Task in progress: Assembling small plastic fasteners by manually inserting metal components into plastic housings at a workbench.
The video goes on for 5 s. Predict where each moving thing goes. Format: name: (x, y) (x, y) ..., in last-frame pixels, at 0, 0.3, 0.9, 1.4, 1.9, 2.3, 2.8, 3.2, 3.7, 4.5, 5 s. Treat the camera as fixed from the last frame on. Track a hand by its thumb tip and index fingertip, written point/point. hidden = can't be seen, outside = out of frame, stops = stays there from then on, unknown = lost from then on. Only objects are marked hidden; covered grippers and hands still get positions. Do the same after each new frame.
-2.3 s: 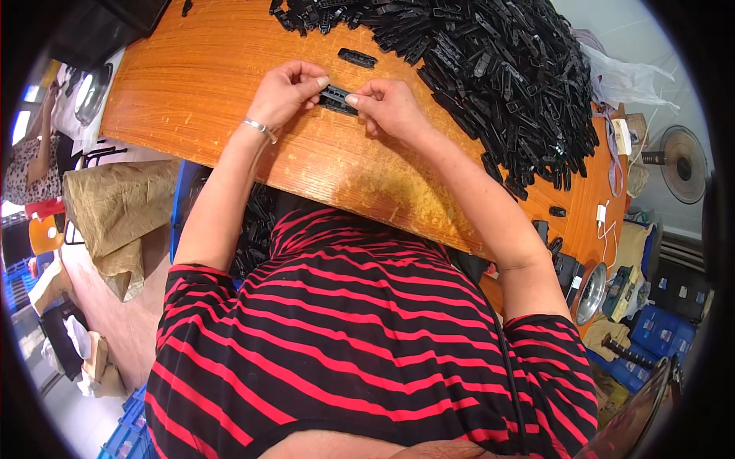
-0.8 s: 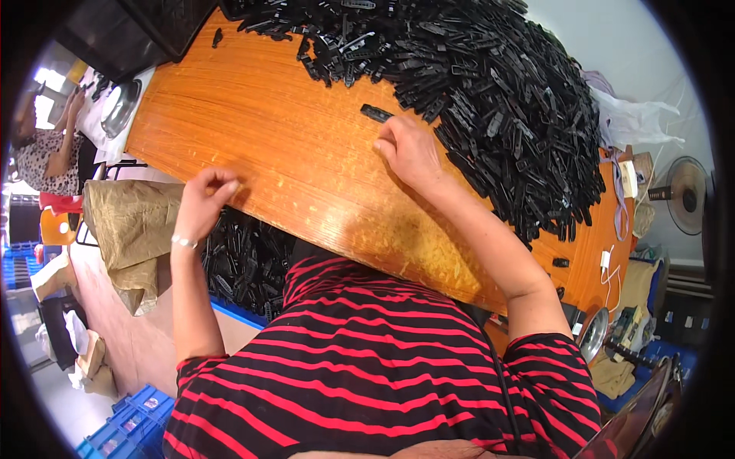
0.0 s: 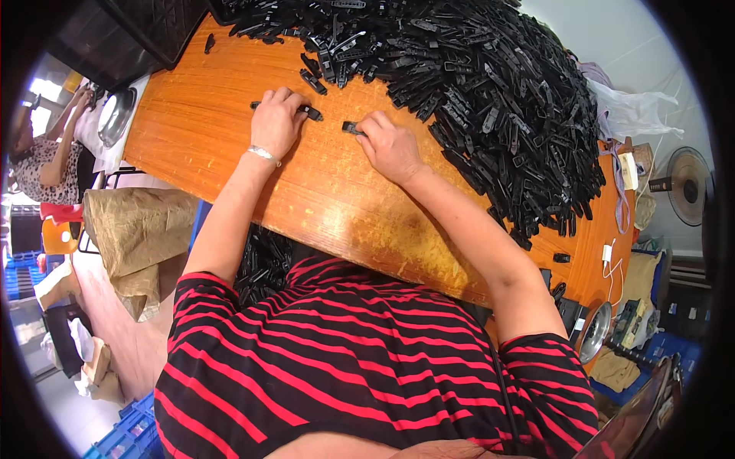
black plastic fastener housing: (357, 129) (341, 160) (345, 159) (346, 159) (348, 161) hidden hidden hidden hidden hidden hidden
black perforated plastic strip: (305, 110) (321, 122) (345, 151) (344, 153) (347, 155) hidden hidden hidden hidden hidden hidden
black perforated plastic strip: (260, 106) (261, 124) (269, 120) (269, 120) (269, 120) (269, 120) (270, 122) (287, 124) (350, 142) (357, 148) (354, 153)
black plastic fastener housing: hidden hidden hidden hidden hidden hidden (415, 148) (355, 157) stops
left hand: (299, 113)/(305, 100) (316, 125)/(318, 114) (333, 138)/(330, 140) (333, 143)/(325, 146) (337, 149)/(324, 152) (215, 217)/(211, 220) (265, 124)/(259, 114) (283, 128)/(276, 123) (348, 141)/(342, 140) (347, 138)/(339, 140) (348, 144)/(337, 145)
right hand: (361, 135)/(364, 130) (351, 158)/(351, 148) (356, 144)/(363, 148) (351, 147)/(366, 147) (351, 159)/(372, 153) (443, 173)/(455, 166) (419, 154)/(426, 144) (361, 165)/(368, 158) (354, 154)/(354, 142) (360, 149)/(376, 155) (360, 158)/(385, 156)

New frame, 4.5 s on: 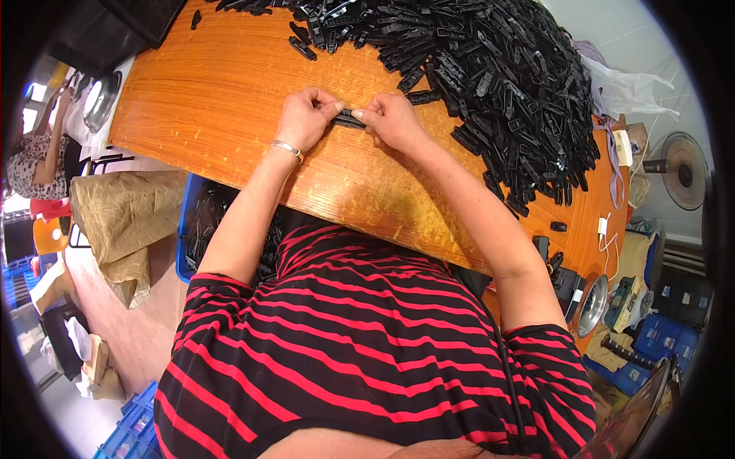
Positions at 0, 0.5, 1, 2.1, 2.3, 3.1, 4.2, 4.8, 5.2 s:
black plastic fastener housing: (423, 98) (423, 98) (422, 97) (348, 112) (348, 112) (345, 113) hidden hidden hidden
black perforated plastic strip: (302, 48) (302, 48) (302, 48) (341, 85) (350, 102) (343, 106) hidden hidden hidden
black plastic fastener housing: hidden hidden hidden hidden hidden hidden (404, 87) (348, 115) (346, 121)
black perforated plastic strip: hidden hidden (301, 32) (301, 32) (301, 32) (301, 32) (301, 32) (303, 61) (330, 93)
left hand: (340, 104)/(331, 106) (340, 109)/(329, 110) (222, 159)/(218, 158) (332, 90)/(333, 81) (338, 96)/(338, 87) (334, 102)/(326, 105) (270, 83)/(275, 65) (294, 63)/(290, 56) (328, 85)/(324, 82)
right hand: (352, 113)/(369, 120) (353, 124)/(379, 121) (421, 104)/(427, 90) (355, 89)/(354, 93) (364, 95)/(369, 103) (349, 97)/(365, 107) (411, 93)/(408, 80) (352, 126)/(364, 116) (346, 85)/(356, 81)

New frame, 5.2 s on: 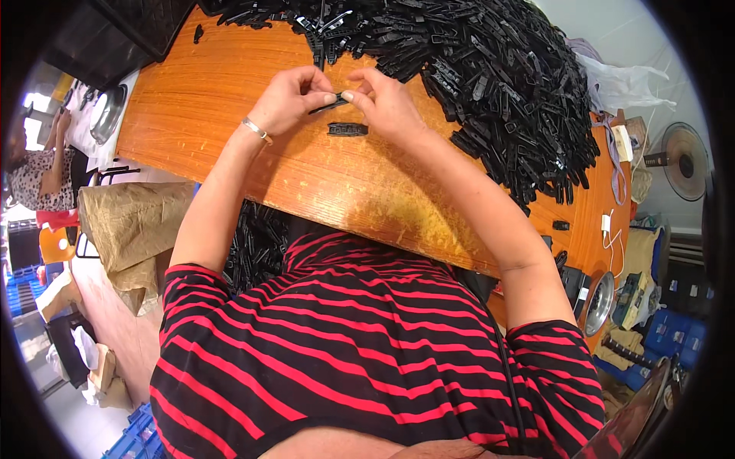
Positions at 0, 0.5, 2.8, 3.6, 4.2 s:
black perforated plastic strip: (330, 103) (348, 122) hidden hidden hidden
black plastic fastener housing: hidden hidden (385, 75) (341, 136) (337, 146)
black perforated plastic strip: hidden hidden hidden (320, 62) (333, 100)
left hand: (328, 95)/(324, 92) (339, 115)/(331, 118) (360, 52)/(363, 29) (323, 69)/(326, 49) (327, 87)/(324, 81)
right hand: (346, 95)/(355, 90) (356, 117)/(364, 121) (405, 90)/(394, 67) (344, 141)/(352, 130) (344, 113)/(350, 98)

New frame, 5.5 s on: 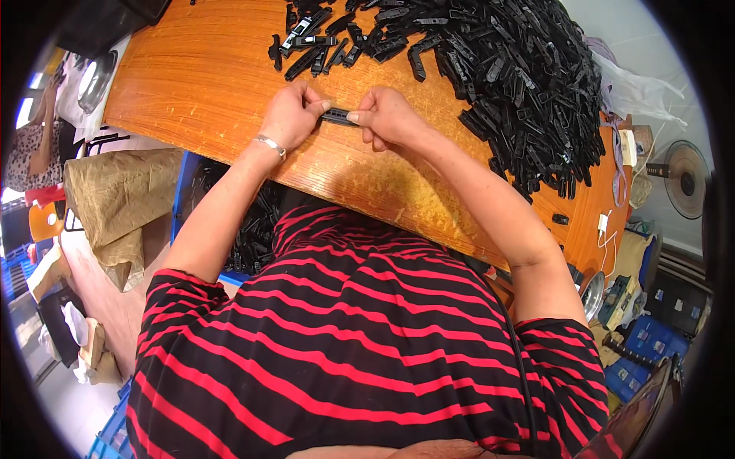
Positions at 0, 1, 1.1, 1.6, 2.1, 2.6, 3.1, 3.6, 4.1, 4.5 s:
black plastic fastener housing: (416, 65) (403, 68) (388, 86) (349, 108) (351, 108) (351, 108) (350, 109) (348, 111) hidden hidden
black perforated plastic strip: (335, 55) (337, 52) (338, 50) (335, 60) (352, 76) (353, 92) (350, 101) (347, 106) (242, 173) hidden
left hand: (326, 102)/(314, 106) (323, 65)/(313, 56) (335, 61)/(326, 52) (347, 72)/(329, 56) (349, 72)/(337, 62) (339, 81)/(333, 78) (339, 95)/(330, 97) (340, 100)/(322, 99) (231, 153)/(222, 154) (300, 84)/(295, 66)
right hand: (351, 114)/(363, 114) (405, 79)/(416, 75) (391, 95)/(400, 89) (354, 106)/(365, 89) (356, 91)/(359, 92) (368, 92)/(372, 94) (360, 99)/(370, 103) (356, 102)/(372, 110) (384, 120)/(396, 120) (447, 78)/(455, 68)

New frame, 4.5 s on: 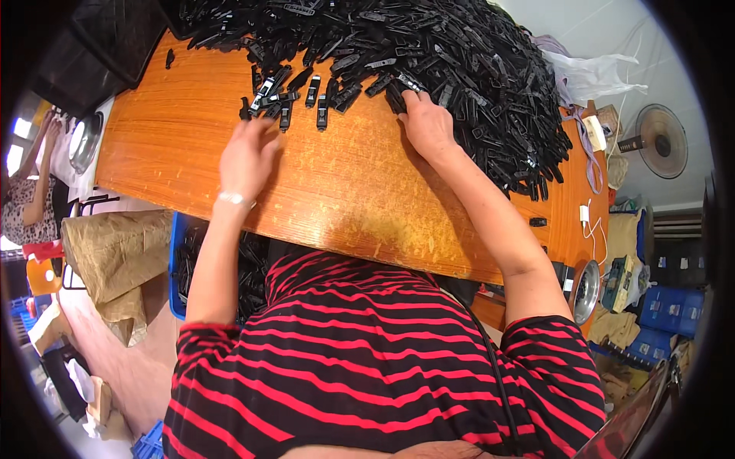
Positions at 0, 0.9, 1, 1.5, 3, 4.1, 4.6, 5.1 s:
black plastic fastener housing: (396, 100) (312, 166) (314, 165) (318, 164) (319, 163) (322, 165) (249, 209) hidden
black perforated plastic strip: hidden (296, 111) (298, 111) (303, 111) (316, 138) (322, 159) (249, 204) hidden
black plastic fastener housing: (411, 84) (376, 115) (376, 115) (376, 115) (376, 115) (376, 115) (376, 115) (357, 132)
left hand: (271, 141)/(265, 125) (298, 119)/(287, 108) (297, 121)/(287, 111) (296, 113)/(297, 113) (304, 126)/(306, 127) (310, 157)/(296, 156) (220, 207)/(213, 209) (292, 115)/(296, 101)
right hand: (404, 113)/(410, 101) (331, 171)/(330, 163) (332, 171)/(332, 163) (336, 167)/(335, 158) (329, 129)/(334, 128) (329, 154)/(335, 151) (359, 136)/(364, 123) (363, 141)/(366, 133)

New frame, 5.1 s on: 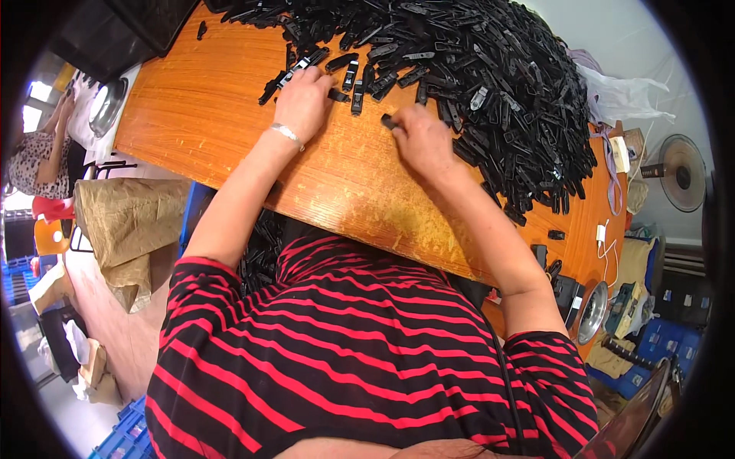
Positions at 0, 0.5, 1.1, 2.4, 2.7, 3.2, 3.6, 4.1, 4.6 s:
black plastic fastener housing: (390, 122) (386, 129) (365, 155) (360, 156) (351, 158) hidden hidden hidden hidden
black perforated plastic strip: (335, 95) (347, 105) (351, 142) (360, 150) (352, 153) hidden hidden hidden hidden
black plastic fastener housing: hidden hidden hidden hidden hidden (461, 148) (368, 152) (344, 152) (344, 152)
black perforated plastic strip: (296, 99) (296, 99) (296, 99) (296, 99) (296, 99) (296, 99) (298, 109) (334, 107) (348, 147)
left hand: (325, 97)/(330, 83) (333, 105)/(334, 96) (357, 120)/(356, 123) (351, 138)/(340, 137) (339, 145)/(329, 144) (214, 196)/(209, 197) (294, 108)/(298, 96) (325, 103)/(322, 105) (338, 132)/(332, 132)
right hand: (394, 131)/(398, 124) (382, 138)/(389, 128) (368, 136)/(373, 137) (369, 153)/(380, 156) (367, 156)/(381, 160) (463, 157)/(468, 152) (378, 160)/(382, 155) (344, 125)/(347, 106) (360, 146)/(366, 147)

